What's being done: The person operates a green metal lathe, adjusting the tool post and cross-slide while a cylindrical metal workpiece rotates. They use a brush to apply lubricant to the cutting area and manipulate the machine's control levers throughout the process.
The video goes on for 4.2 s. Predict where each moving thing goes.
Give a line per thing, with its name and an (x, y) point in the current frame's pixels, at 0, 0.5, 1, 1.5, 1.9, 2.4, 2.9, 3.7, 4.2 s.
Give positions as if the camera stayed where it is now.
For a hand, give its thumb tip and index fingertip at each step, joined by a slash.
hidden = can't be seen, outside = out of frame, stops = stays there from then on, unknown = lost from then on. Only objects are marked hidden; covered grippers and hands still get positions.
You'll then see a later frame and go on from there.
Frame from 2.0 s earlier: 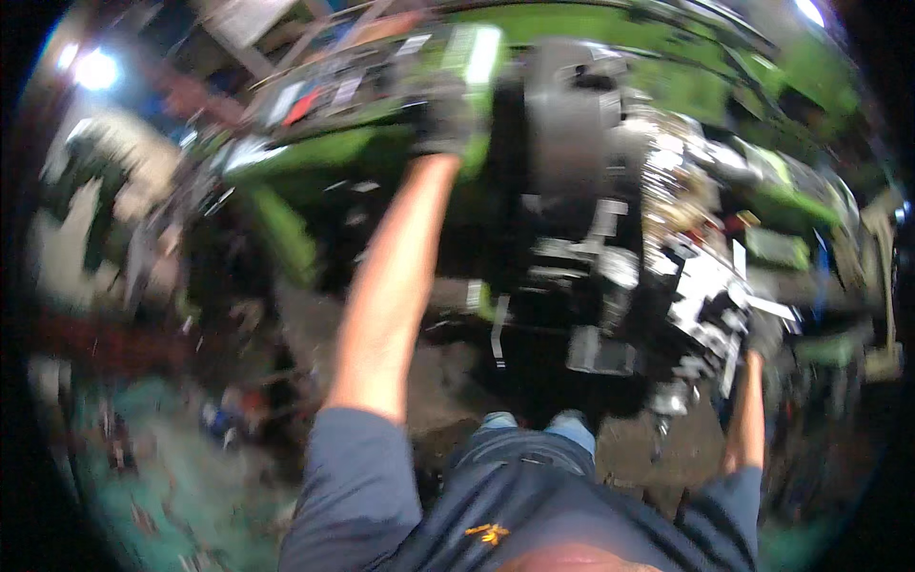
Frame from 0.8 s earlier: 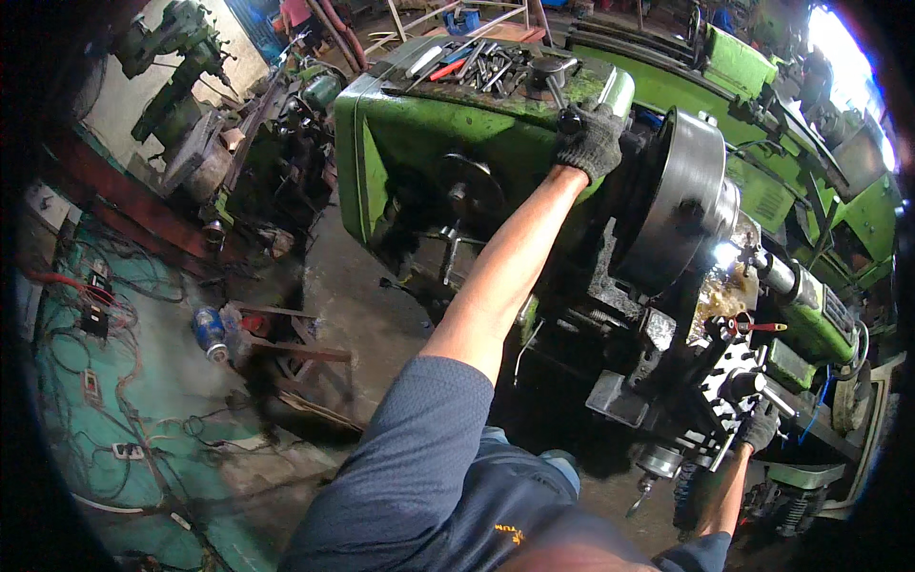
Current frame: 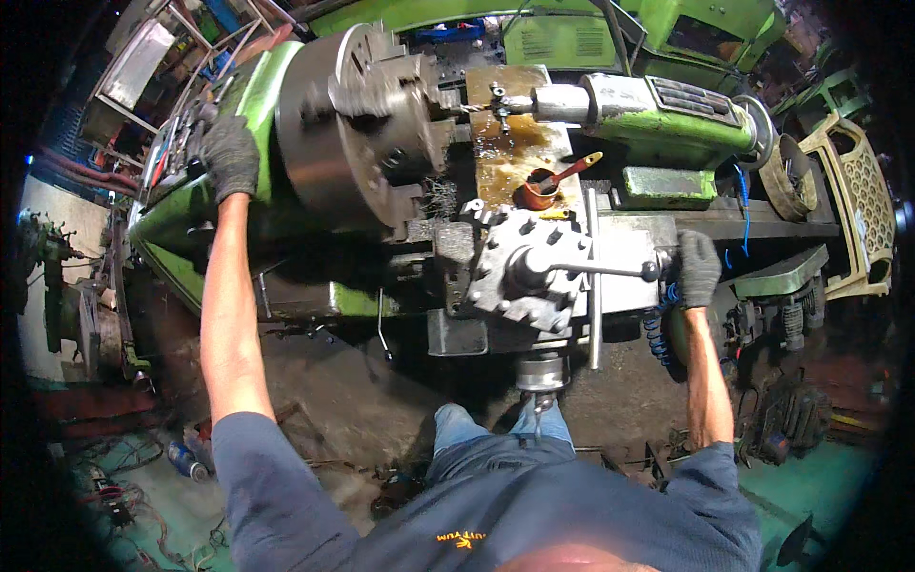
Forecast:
blue air blow gun: (741, 179) (741, 179) (741, 179) (741, 179) (741, 179) (759, 167) (763, 171) (602, 124) (596, 118)
gear lever with black ball knob: (197, 154) (180, 182) (173, 184) (167, 186) hidden hidden hidden hidden hidden
left hand: (241, 128)/(241, 128) (227, 153)/(223, 141) (208, 166)/(205, 150) (211, 169)/(207, 152) (202, 192)/(197, 178) (569, 275)/(548, 256) (563, 264)/(547, 254) (580, 247)/(560, 254) (569, 253)/(552, 246)
right hand: (683, 241)/(683, 234) (769, 142)/(780, 148) (764, 136)/(773, 147) (771, 149)/(775, 158) (761, 174)/(762, 168) (733, 191)/(730, 188) (690, 185)/(681, 159) (586, 137)/(579, 119) (594, 132)/(584, 119)

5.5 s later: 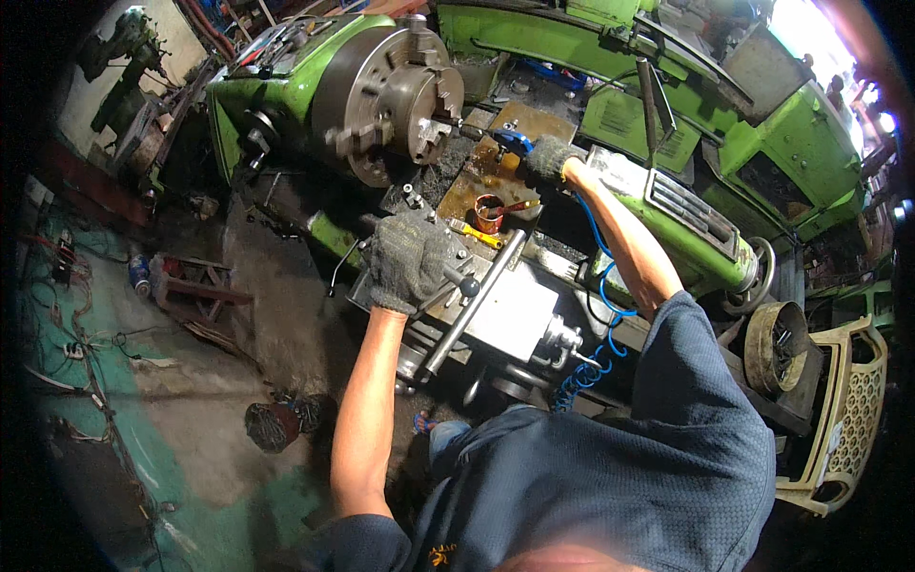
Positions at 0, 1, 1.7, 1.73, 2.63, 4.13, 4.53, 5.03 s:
blue air blow gun: (516, 140) (541, 165) (728, 396) (730, 392) (721, 339) (714, 318) stops
red-handled oil brush: (510, 207) (510, 207) (510, 207) (510, 207) (510, 207) (525, 173) (512, 131) (510, 162)
left hand: (442, 245)/(435, 240) (439, 246)/(435, 237) (435, 259)/(427, 245) (434, 259)/(426, 245) (450, 254)/(444, 238) (434, 273)/(436, 254) (338, 259)/(335, 253) (345, 298)/(343, 296)
right hand: (524, 174)/(533, 171) (547, 192)/(536, 152) (707, 378)/(716, 377) (709, 372)/(716, 371) (749, 317)/(746, 310) (540, 171)/(547, 171) (535, 140)/(539, 136) (528, 163)/(537, 163)

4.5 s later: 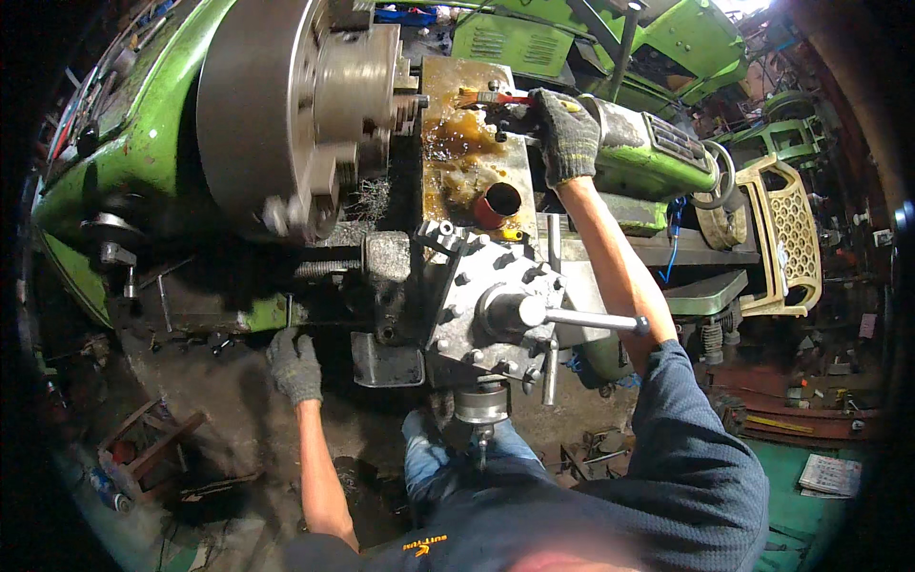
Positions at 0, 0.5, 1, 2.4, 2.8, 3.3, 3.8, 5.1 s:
red-handled oil brush: (509, 99) (560, 148) (547, 186) stops
thin bent metal control lever: (290, 317) (289, 334) (272, 325) (289, 323) (289, 323) (289, 323) (289, 323) hidden
left hand: (303, 339)/(293, 332) (303, 359)/(298, 357) (275, 342)/(271, 343) (553, 336)/(542, 304) (561, 345)/(550, 315) (564, 345)/(558, 320) (548, 350)/(547, 321) (549, 289)/(548, 277)
right hand: (535, 104)/(534, 97) (578, 145)/(578, 141) (590, 181)/(593, 177) (652, 225)/(654, 224) (651, 226)/(653, 225) (652, 230)/(654, 230) (645, 220)/(646, 221) (595, 424)/(595, 425)

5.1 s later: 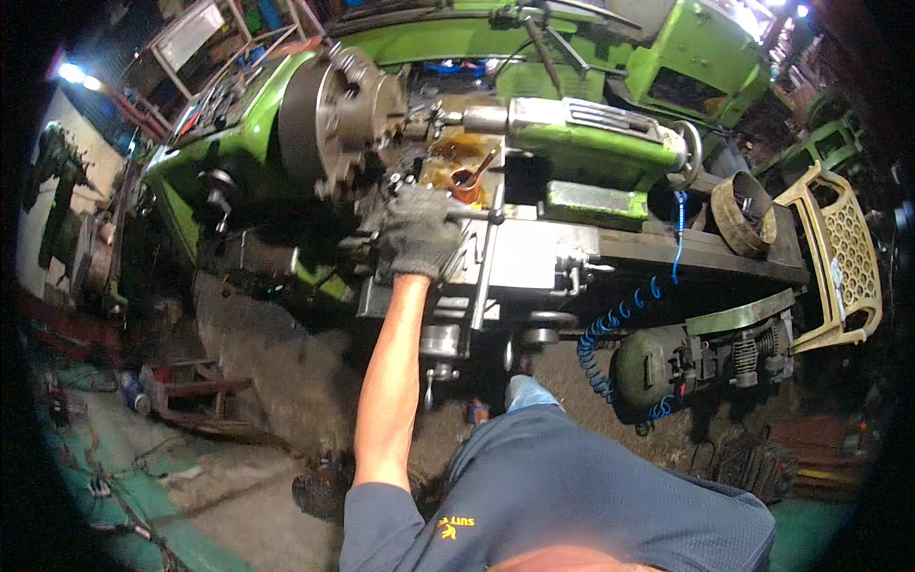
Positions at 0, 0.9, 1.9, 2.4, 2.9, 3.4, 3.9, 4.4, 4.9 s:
left hand: (449, 215)/(446, 206) (433, 219)/(432, 208) stops
right hand: (604, 438)/(606, 440) (540, 263)/(544, 242) (573, 276)/(564, 247) stops

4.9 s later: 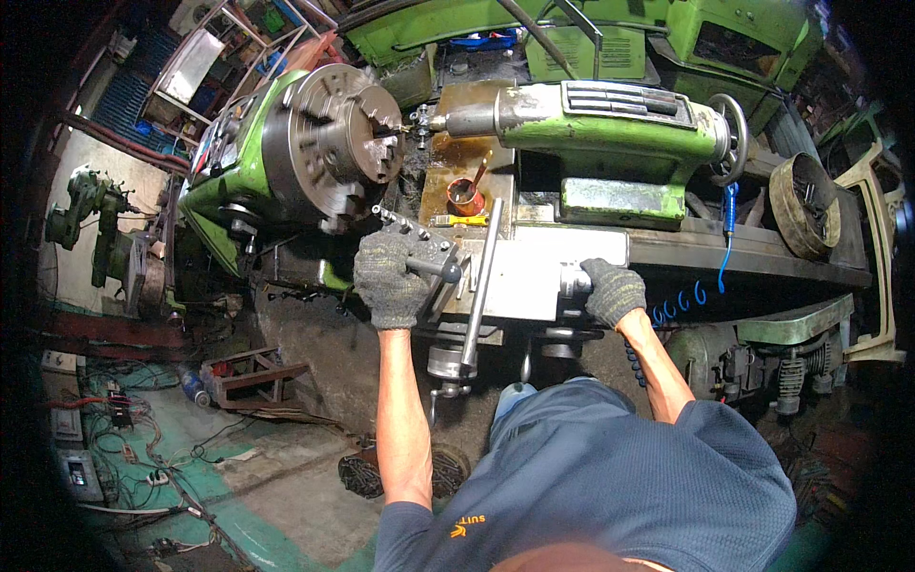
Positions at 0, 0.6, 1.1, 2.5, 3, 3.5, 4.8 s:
left hand: (416, 248)/(409, 244) (420, 249)/(412, 245) (419, 252)/(415, 242) (382, 408)/(380, 407) (353, 313)/(367, 320) (356, 280)/(353, 289) (358, 281)/(356, 288)
right hand: (595, 295)/(588, 266) (595, 293)/(588, 269) (593, 292)/(587, 261) (562, 237)/(578, 232) (593, 240)/(613, 244) stops

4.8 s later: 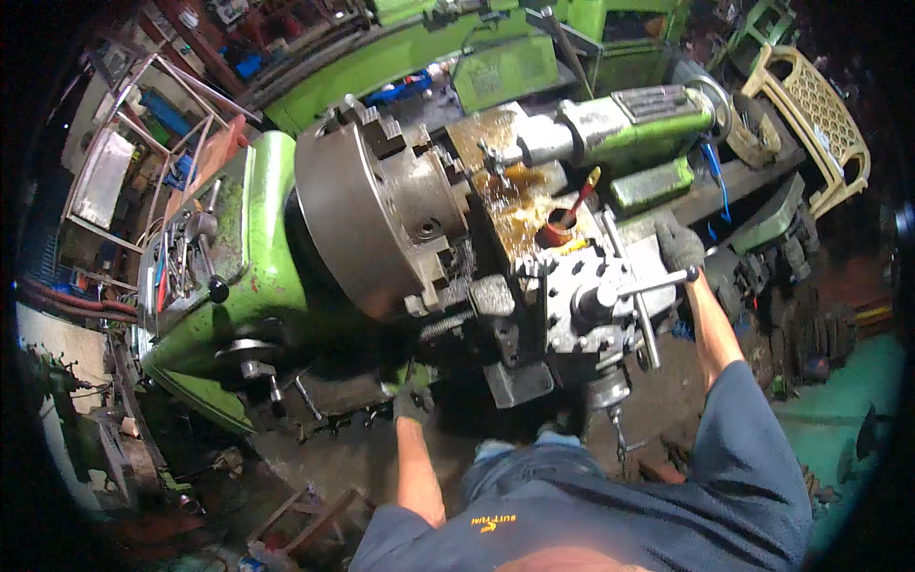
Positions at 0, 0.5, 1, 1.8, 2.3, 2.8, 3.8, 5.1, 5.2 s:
thin bent metal control lever: (407, 379) (408, 373) (407, 375) (407, 373) (409, 371) (408, 372) (407, 373) (427, 391) (424, 399)
left hand: (410, 377)/(414, 386) (408, 378)/(411, 389) (407, 379)/(411, 389) (406, 379)/(409, 389) (407, 379)/(410, 389) (409, 380)/(410, 389) (409, 379)/(412, 389) (444, 419)/(437, 421) (442, 428)/(434, 427)

